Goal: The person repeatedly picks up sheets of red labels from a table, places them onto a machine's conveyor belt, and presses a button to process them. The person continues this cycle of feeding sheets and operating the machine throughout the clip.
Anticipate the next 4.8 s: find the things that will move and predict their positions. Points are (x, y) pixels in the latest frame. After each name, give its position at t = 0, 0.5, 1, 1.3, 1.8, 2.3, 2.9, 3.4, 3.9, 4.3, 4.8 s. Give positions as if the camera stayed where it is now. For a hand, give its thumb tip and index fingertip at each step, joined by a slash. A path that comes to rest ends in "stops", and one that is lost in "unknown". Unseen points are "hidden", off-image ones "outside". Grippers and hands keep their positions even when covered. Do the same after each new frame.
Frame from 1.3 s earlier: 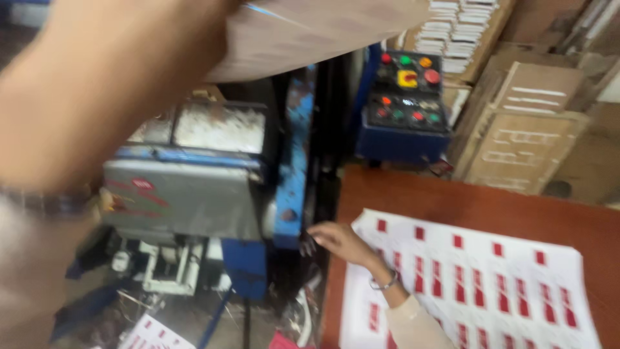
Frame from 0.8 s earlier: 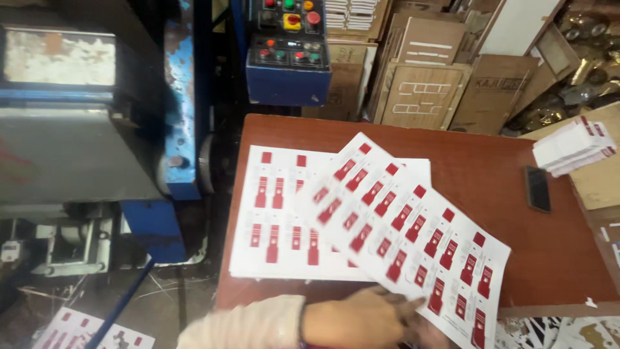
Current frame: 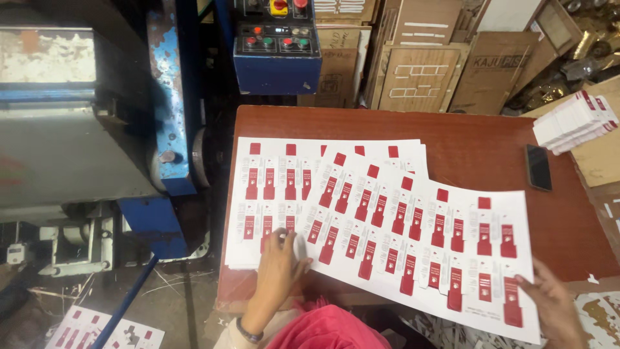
white sheet of red labels: (415, 238) (436, 199) (420, 178) (345, 206) (339, 205) (344, 207) (344, 201) (344, 201) (344, 201) (344, 201) hidden
white sheet of red labels: hidden hidden hidden hidden (12, 203) hidden hidden hidden outside (225, 156) (343, 212)
left hand: (309, 260)/(293, 238) (365, 287)/(382, 307) (292, 229)/(301, 217) (263, 259)/(258, 247) (237, 288)/(216, 239) (233, 266)/(226, 242) (251, 259)/(238, 238) (213, 243)/(201, 220) unknown
right hand: (517, 279)/(515, 258) (543, 180)/(541, 136) (542, 169)/(543, 130) (446, 213)/(446, 195) (417, 162)/(422, 139) (409, 158)/(414, 146) (399, 161)/(408, 137) (231, 61)/(229, 55) outside (340, 136)/(306, 130) (470, 244)/(445, 239)

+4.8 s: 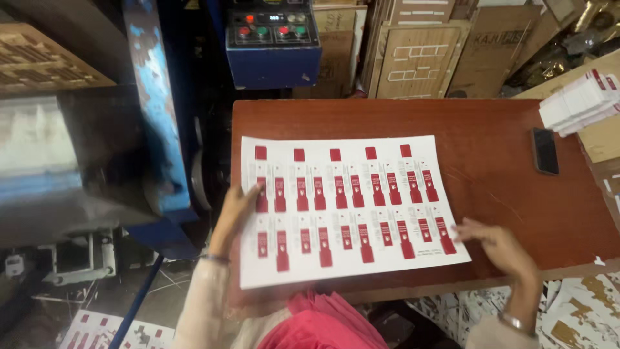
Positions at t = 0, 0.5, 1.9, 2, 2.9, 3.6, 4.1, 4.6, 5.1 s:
white sheet of red labels: (347, 210) (350, 213) (316, 232) (316, 232) hidden hidden hidden hidden hidden
white sheet of red labels: hidden hidden (76, 156) (136, 165) (339, 213) (6, 174) (6, 174) (6, 174) hidden
white sheet of red labels: hidden hidden outside outside hidden hidden outside (333, 206) (347, 216)
left hand: (261, 187)/(256, 188) (246, 276)/(237, 240) (134, 221)/(179, 196) (155, 213)/(199, 193) (257, 283)/(241, 242) (213, 264)/(194, 241) (139, 250)/(176, 226) (230, 201)/(253, 192) (230, 262)/(204, 229)
right hand: (478, 241)/(452, 236) (429, 152)/(428, 137) (341, 142)/(313, 143) (407, 172)/(379, 161) (435, 151)/(429, 143) (149, 67)/(147, 46) outside (472, 235)/(442, 216) (444, 180)/(448, 150)

